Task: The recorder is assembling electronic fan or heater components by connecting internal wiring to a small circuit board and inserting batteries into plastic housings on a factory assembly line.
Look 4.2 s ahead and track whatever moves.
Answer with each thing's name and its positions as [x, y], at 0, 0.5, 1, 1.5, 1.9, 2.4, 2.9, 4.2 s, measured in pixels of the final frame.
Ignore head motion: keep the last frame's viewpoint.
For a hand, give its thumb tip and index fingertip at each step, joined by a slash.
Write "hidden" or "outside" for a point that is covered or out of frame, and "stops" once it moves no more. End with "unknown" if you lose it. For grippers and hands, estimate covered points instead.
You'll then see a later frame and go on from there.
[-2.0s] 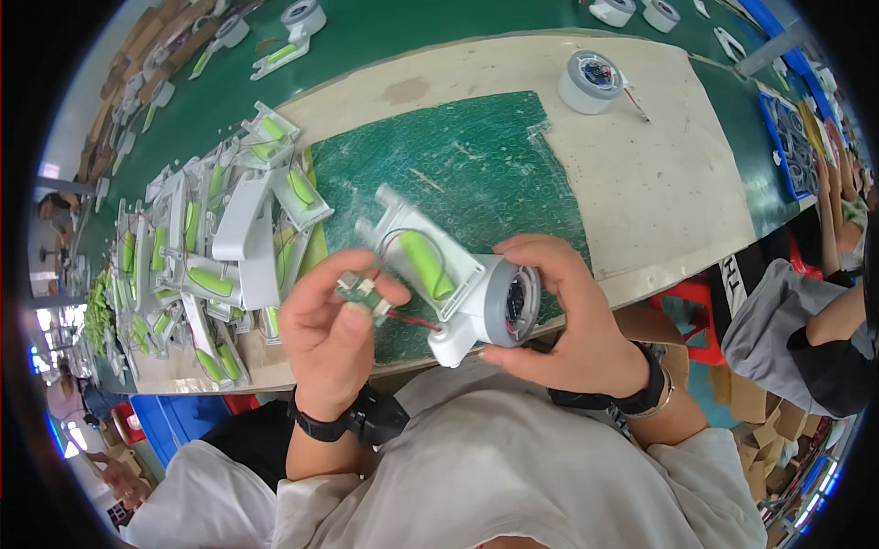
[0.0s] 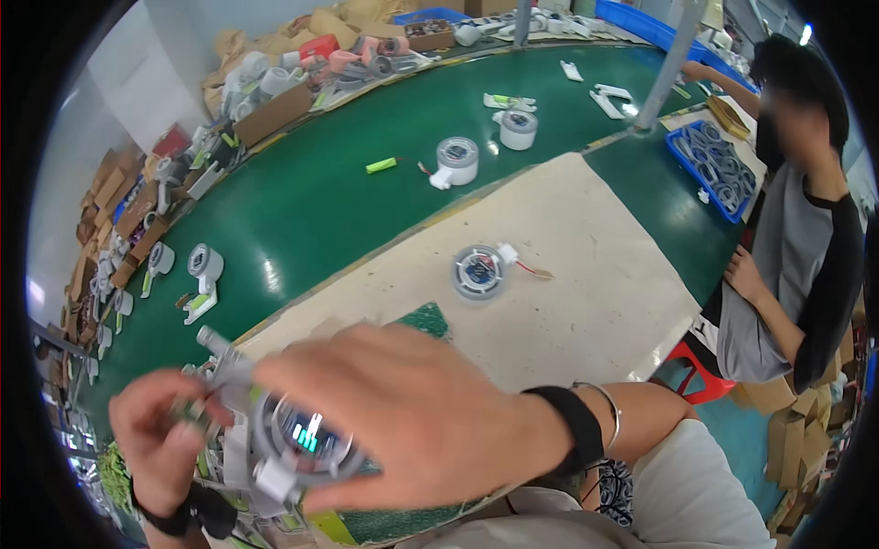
white and grey fan head: [305, 432] [304, 259] [269, 216] stops
white housing with green battery: [231, 391] [272, 241] [251, 238] [238, 243] stops
white and grey fan head: [457, 159] [457, 159] [436, 167] [420, 173] [419, 176] [435, 383] outside outside
green cylindrical battery: [380, 166] [380, 166] [380, 166] [380, 166] [361, 196] [300, 358] outside outside
left hand: [194, 430]/[190, 382] [250, 220]/[254, 215] [235, 224]/[235, 221] [324, 207]/[320, 187] [355, 208]/[354, 192] [335, 446]/[325, 430] outside outside
right hand: [325, 496]/[265, 393] [279, 265]/[308, 214] [285, 210]/[301, 195] [446, 199]/[421, 148] [438, 202]/[419, 161] [506, 397]/[430, 290] outside outside/[431, 542]

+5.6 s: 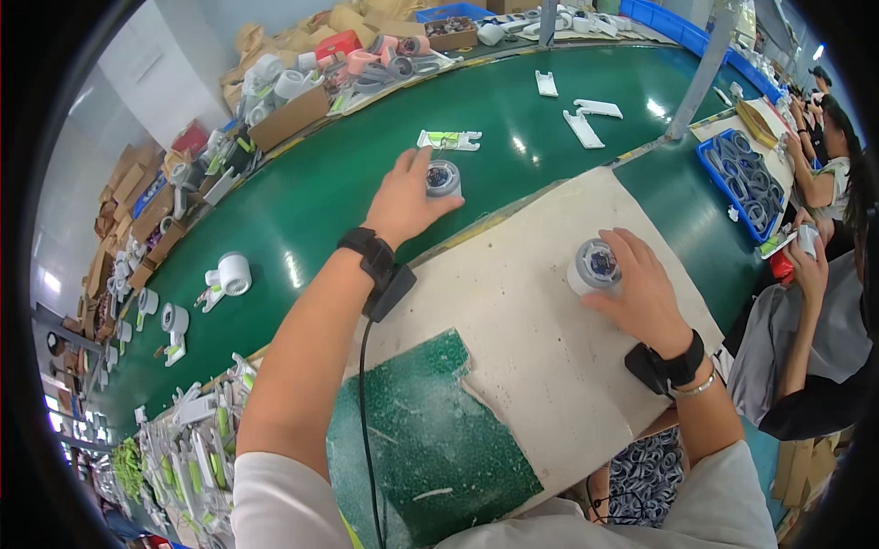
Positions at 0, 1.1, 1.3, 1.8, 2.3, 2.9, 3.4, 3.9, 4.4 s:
white and grey fan head: [441, 180] [421, 450] [426, 447] [432, 456] [378, 445] [334, 268] [285, 204] [234, 245] [234, 245]
white housing with green battery: [448, 140] [448, 140] [448, 140] [448, 140] [461, 324] [383, 233] [319, 189] [281, 220] [281, 220]
white and grey fan head: [596, 268] [591, 265] [591, 265] [591, 265] [591, 265] [591, 265] [591, 265] [591, 265] [525, 309]
left hand: [451, 197]/[428, 155] [439, 471]/[417, 425] [443, 468]/[423, 422] [440, 480]/[426, 430] [396, 466]/[376, 419] [329, 284]/[331, 234] [282, 218]/[280, 184] [528, 267]/[537, 188] [523, 348]/[538, 279]
right hand: [593, 294]/[607, 237] [540, 445]/[534, 420] [531, 449]/[523, 425] [433, 322]/[395, 315] [478, 347]/[473, 324] [407, 244]/[408, 234] [333, 220]/[342, 191] [479, 536]/[473, 524] [632, 441]/[631, 411]

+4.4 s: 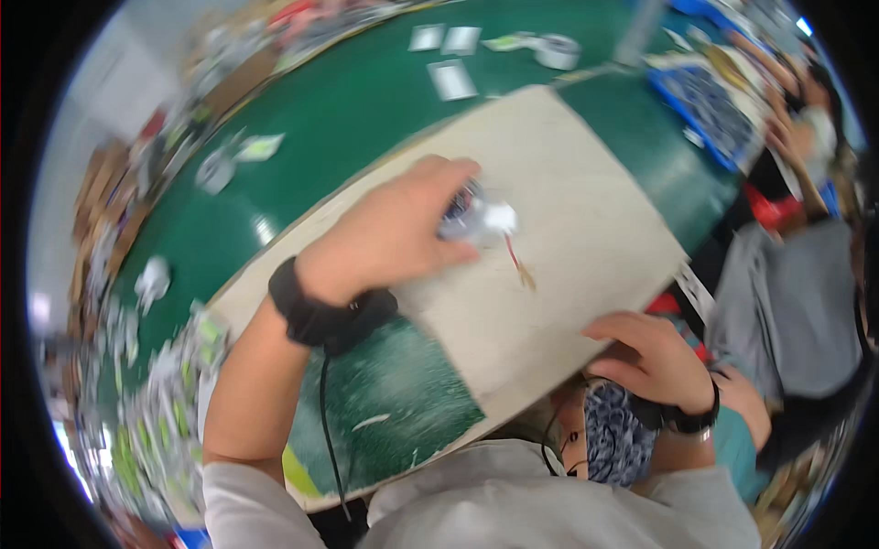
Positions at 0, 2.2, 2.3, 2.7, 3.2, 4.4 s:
white and grey fan head: [464, 213] [350, 369] [350, 369] [351, 355] stops
white housing with green battery: hidden [455, 453] [456, 443] [498, 375] [447, 398] [415, 365]
left hand: [464, 255]/[477, 180] [404, 466]/[407, 455] [400, 453]/[402, 440] [421, 406]/[432, 390] [396, 393]/[401, 380] [402, 409]/[399, 398]
right hand: [599, 370]/[595, 334] [470, 471]/[463, 465] [478, 460]/[469, 456] [494, 375]/[488, 366] [429, 391]/[414, 384] [424, 403]/[422, 400]

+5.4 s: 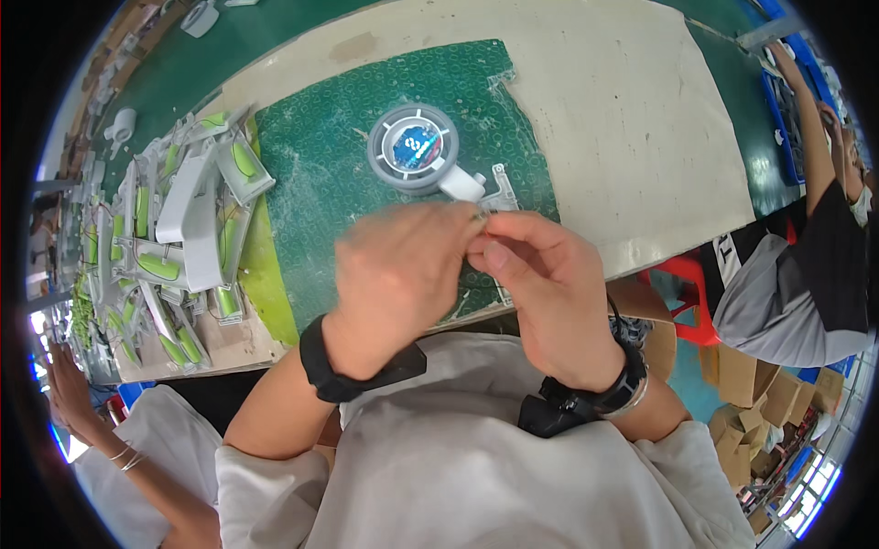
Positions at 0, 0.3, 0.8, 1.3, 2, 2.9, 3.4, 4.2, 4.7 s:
white and grey fan head: [413, 147] [413, 147] [413, 147] [422, 146] [501, 134] [223, 535] hidden hidden outside
white housing with green battery: [503, 195] [493, 196] [491, 190] [491, 256] [465, 254] hidden hidden [138, 105] [249, 12]
left hand: [466, 228]/[470, 212] [457, 225]/[456, 209] [451, 225]/[454, 211] [439, 277]/[444, 250] [474, 348]/[494, 289] [146, 419]/[147, 411] [148, 416]/[149, 414] [172, 137]/[208, 76] [252, 11]/[262, 3]
right hand: [492, 246]/[479, 225] [490, 256]/[471, 221] [490, 274]/[473, 227] [434, 200]/[404, 100] [497, 239]/[555, 27] unknown

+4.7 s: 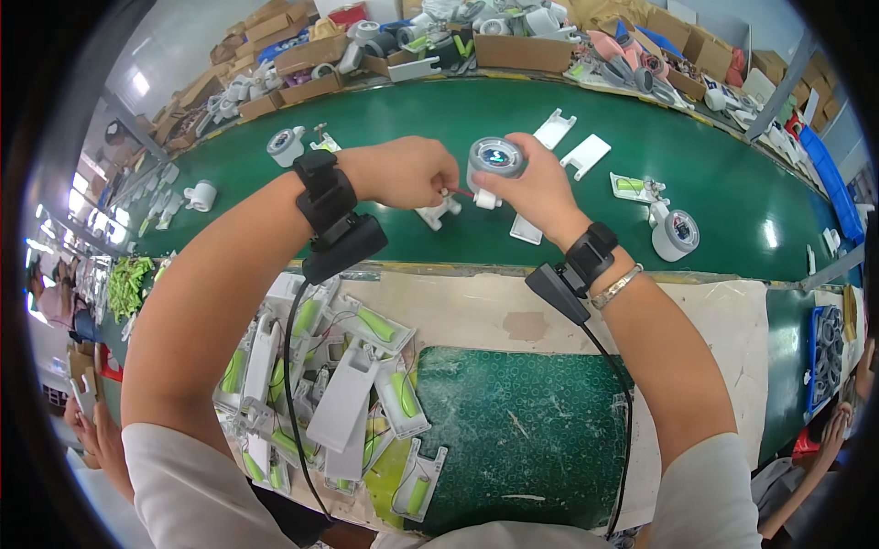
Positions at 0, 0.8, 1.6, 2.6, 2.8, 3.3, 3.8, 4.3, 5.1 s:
white and grey fan head: [496, 163] [316, 187] stops
white housing with green battery: [438, 210] [280, 211] stops
white and grey fan head: [674, 235] [674, 235] [697, 286] [638, 483] stops
white housing with green battery: [633, 187] [633, 187] [635, 223] [564, 465] [569, 466] [564, 471] [566, 506] [560, 516] [550, 517]
left hand: [436, 199]/[445, 189] [439, 204]/[457, 185] [609, 217]/[610, 207] [537, 519]/[539, 479] [535, 521]/[542, 486] [532, 520]/[543, 490] [585, 451]/[597, 429] [591, 436]/[609, 446] [549, 435]/[578, 442]
right hand: [477, 179]/[507, 143] [652, 208]/[667, 171] [683, 317]/[694, 257] [648, 473]/[649, 460] [635, 466]/[626, 451] [595, 442]/[593, 442] [597, 471]/[601, 467] [593, 471]/[601, 453] [568, 491]/[578, 491]

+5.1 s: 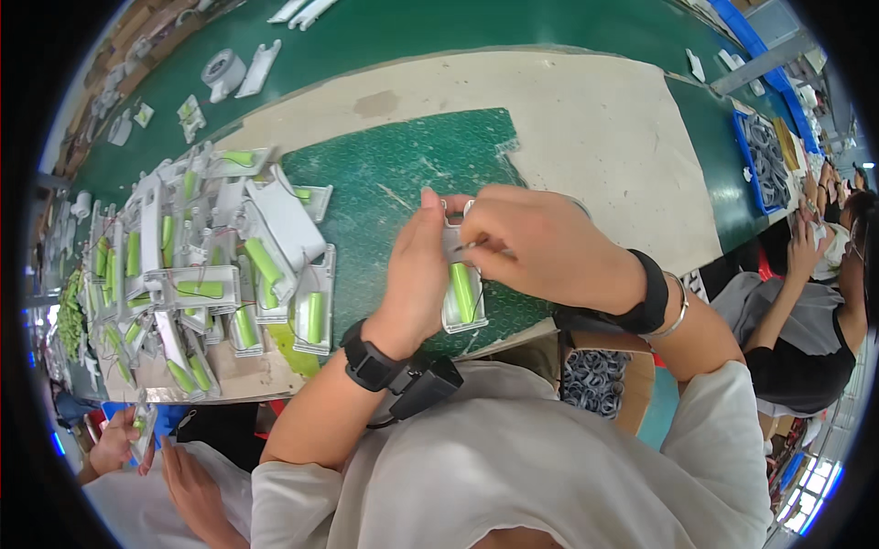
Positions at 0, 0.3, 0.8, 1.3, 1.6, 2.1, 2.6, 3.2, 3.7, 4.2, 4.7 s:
white and grey fan head: [559, 219] [559, 219] [574, 119] outside outside outside stops
white housing with green battery: [461, 281] [450, 272] [433, 223] [416, 36] [404, 7] outside outside stops
left hand: [425, 189]/[472, 203] [409, 186]/[462, 201] [409, 109]/[457, 142] outside outside outside outside [604, 227]/[602, 187] [524, 214]/[518, 196] [589, 260]/[593, 238] [531, 254]/[529, 232]
right hand: [475, 251]/[485, 242] [548, 276]/[541, 201] [580, 167]/[550, 72] [512, 1]/outside outside outside outside [532, 178]/[519, 148] [543, 125]/[536, 126] [592, 163]/[582, 152] [519, 152]/[508, 137]

